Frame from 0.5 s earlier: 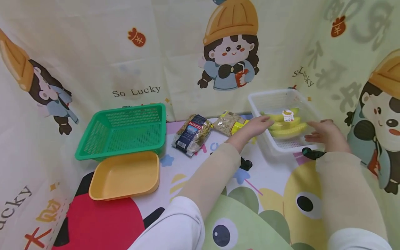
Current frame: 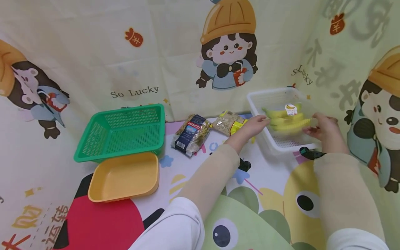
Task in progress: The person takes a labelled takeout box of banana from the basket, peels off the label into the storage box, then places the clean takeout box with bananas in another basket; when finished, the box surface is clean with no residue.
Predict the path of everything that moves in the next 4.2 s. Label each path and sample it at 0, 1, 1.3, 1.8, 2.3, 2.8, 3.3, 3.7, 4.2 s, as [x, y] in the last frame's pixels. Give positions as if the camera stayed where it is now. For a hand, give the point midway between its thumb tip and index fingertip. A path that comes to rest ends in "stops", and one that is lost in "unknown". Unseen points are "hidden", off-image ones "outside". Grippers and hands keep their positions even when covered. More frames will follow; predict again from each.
clear plastic box of bananas: [288, 122] [278, 106] [271, 105] [262, 107] [245, 118] [224, 135] [209, 163] [206, 169] [205, 171]
white banana label sticker: [291, 110] [283, 96] [275, 96] [264, 98] [248, 111] [223, 128] [208, 156] [204, 165] [203, 166]
left hand: [271, 117] [261, 104] [254, 104] [240, 104] [219, 115] [191, 131] [179, 157] [177, 160] [177, 162]
right hand: [319, 115] [311, 102] [309, 103] [296, 92] [276, 95] [251, 112] [233, 140] [227, 148] [226, 150]

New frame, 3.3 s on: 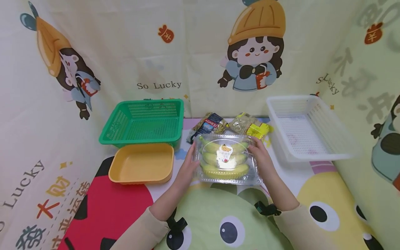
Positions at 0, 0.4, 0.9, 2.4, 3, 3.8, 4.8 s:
clear plastic box of bananas: [225, 160] [220, 166] stops
white banana label sticker: [224, 153] [219, 161] stops
right hand: [250, 141] [243, 148] [242, 150] [227, 149] [220, 158] [221, 156] [223, 156]

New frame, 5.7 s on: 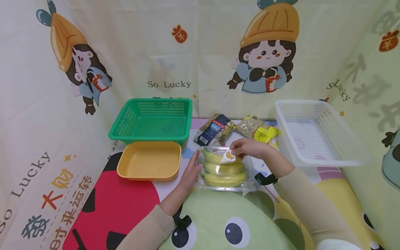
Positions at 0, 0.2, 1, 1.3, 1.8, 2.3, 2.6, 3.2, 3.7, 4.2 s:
white banana label sticker: [228, 157] [228, 155] [229, 147] [225, 149] [223, 150] [225, 142] [214, 139] [186, 142] [163, 149] [148, 158]
left hand: [199, 157] [199, 157] [195, 157] [162, 145] [113, 146] [119, 151] stops
right hand: [233, 156] [232, 154] [233, 149] [230, 150] [228, 149] [229, 143] [218, 140] [189, 143] [166, 149] [150, 160]

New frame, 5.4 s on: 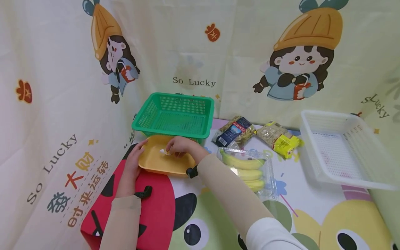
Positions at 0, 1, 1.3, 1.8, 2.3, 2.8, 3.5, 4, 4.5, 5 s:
white banana label sticker: [164, 151] [172, 153] [170, 156] stops
left hand: [143, 144] [143, 144] [143, 144] [136, 143] [160, 140] [209, 152] [215, 155] stops
right hand: [167, 154] [172, 158] [172, 158] [172, 155] [202, 147] [245, 150] [277, 157] [273, 163] [272, 167] [271, 166]

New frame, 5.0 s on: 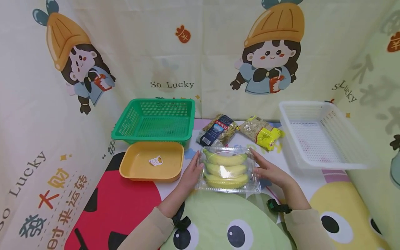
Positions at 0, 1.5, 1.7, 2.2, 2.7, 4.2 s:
clear plastic box of bananas: [226, 170] [198, 133] [192, 129] [180, 121] [171, 117] hidden
left hand: [200, 157] [168, 120] [163, 117] [151, 110] [141, 110] unknown
right hand: [253, 160] [224, 121] [218, 117] [203, 111] [188, 110] unknown

